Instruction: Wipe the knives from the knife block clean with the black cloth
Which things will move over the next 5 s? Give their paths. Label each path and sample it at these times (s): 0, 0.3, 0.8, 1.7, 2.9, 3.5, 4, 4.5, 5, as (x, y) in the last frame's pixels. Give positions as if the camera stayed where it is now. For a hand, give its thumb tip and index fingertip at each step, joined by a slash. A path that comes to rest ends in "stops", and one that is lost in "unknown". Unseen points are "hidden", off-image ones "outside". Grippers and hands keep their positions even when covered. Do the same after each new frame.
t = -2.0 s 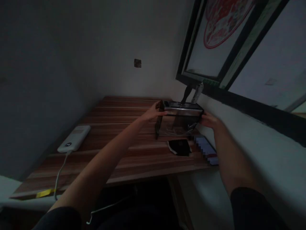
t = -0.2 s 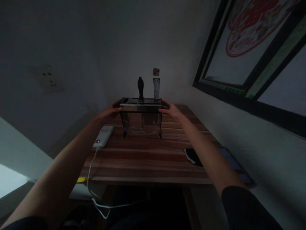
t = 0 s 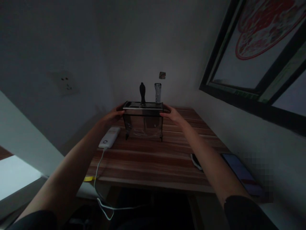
black and steel knife block: (143, 119) (138, 119) stops
black cloth: (196, 162) (196, 162) (196, 162) (196, 162) (190, 159) (143, 146) (135, 147) stops
honing steel with black handle: (143, 102) (138, 103) stops
left hand: (126, 112)/(129, 105) (121, 112)/(124, 105) (120, 113)/(122, 105) (123, 117)/(122, 113) (183, 150)/(183, 147) (138, 138)/(136, 135) (129, 142)/(129, 136) (126, 143)/(127, 138) (167, 149)/(169, 148)
right hand: (160, 115)/(160, 105) (154, 115)/(154, 106) (152, 117)/(153, 107) (187, 131)/(185, 129) (200, 157)/(199, 153) (154, 145)/(152, 141) (144, 146)/(140, 145) (141, 149)/(139, 145) (167, 136)/(162, 138)

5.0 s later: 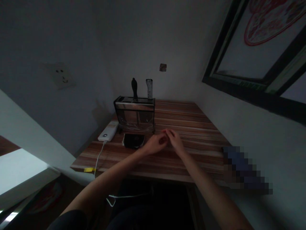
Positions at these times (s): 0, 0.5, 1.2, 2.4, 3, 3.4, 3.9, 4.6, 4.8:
left hand: (166, 143)/(168, 142) (168, 143)/(171, 143) (168, 144)/(172, 142) (167, 144)/(172, 141) (168, 146)/(172, 144) stops
right hand: (166, 130)/(161, 132) (163, 135)/(159, 136) (162, 135)/(159, 137) (162, 135)/(159, 137) (162, 136)/(158, 138) stops

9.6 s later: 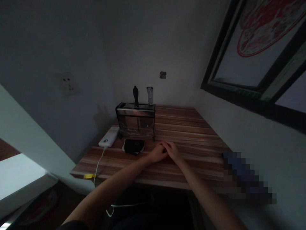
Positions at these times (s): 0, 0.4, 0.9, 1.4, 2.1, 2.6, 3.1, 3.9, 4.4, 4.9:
left hand: (168, 153)/(171, 151) (168, 153)/(170, 154) (168, 153)/(171, 153) (168, 153)/(171, 152) (168, 154)/(172, 153) (168, 155)/(172, 152) (149, 142)/(151, 144) (122, 117)/(124, 112) (122, 118)/(124, 113) (123, 116)/(125, 111)
right hand: (162, 143)/(158, 144) (162, 143)/(157, 145) (163, 143)/(158, 145) (162, 143)/(158, 145) (162, 143)/(158, 145) (163, 143)/(158, 146) (164, 141)/(159, 145) (154, 121)/(157, 111) (152, 119)/(153, 110) (153, 117)/(154, 109)

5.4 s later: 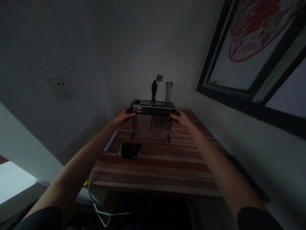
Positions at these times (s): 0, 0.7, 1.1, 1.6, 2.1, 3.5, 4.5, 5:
black and steel knife block: (152, 119) (169, 128) stops
black cloth: (130, 150) (130, 150) (130, 150) (130, 150) (130, 150) (129, 152) (173, 163) (165, 158)
honing steel with black handle: (153, 100) (171, 110) stops
left hand: (136, 114)/(138, 108) (153, 126)/(153, 117) (153, 126)/(152, 118) (152, 127)/(151, 117) (151, 126)/(150, 117) (128, 150)/(129, 145) (170, 163)/(167, 159) (164, 151)/(163, 149)
right hand: (170, 116)/(169, 109) (187, 127)/(186, 120) (186, 127)/(185, 120) (186, 128)/(185, 121) (186, 129)/(185, 121) (136, 152)/(133, 146) (173, 150)/(172, 152) (171, 151)/(169, 151)

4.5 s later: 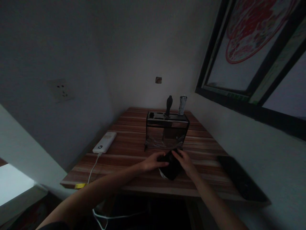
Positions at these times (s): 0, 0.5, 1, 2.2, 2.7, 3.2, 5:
black cloth: (171, 165) (163, 159) (165, 159) (165, 159) stops
left hand: (169, 165)/(165, 160) (162, 152)/(162, 151) (163, 155)/(164, 149) (164, 153)/(166, 150) stops
right hand: (172, 152)/(171, 153) (169, 153)/(168, 153) (178, 145)/(178, 151) unknown

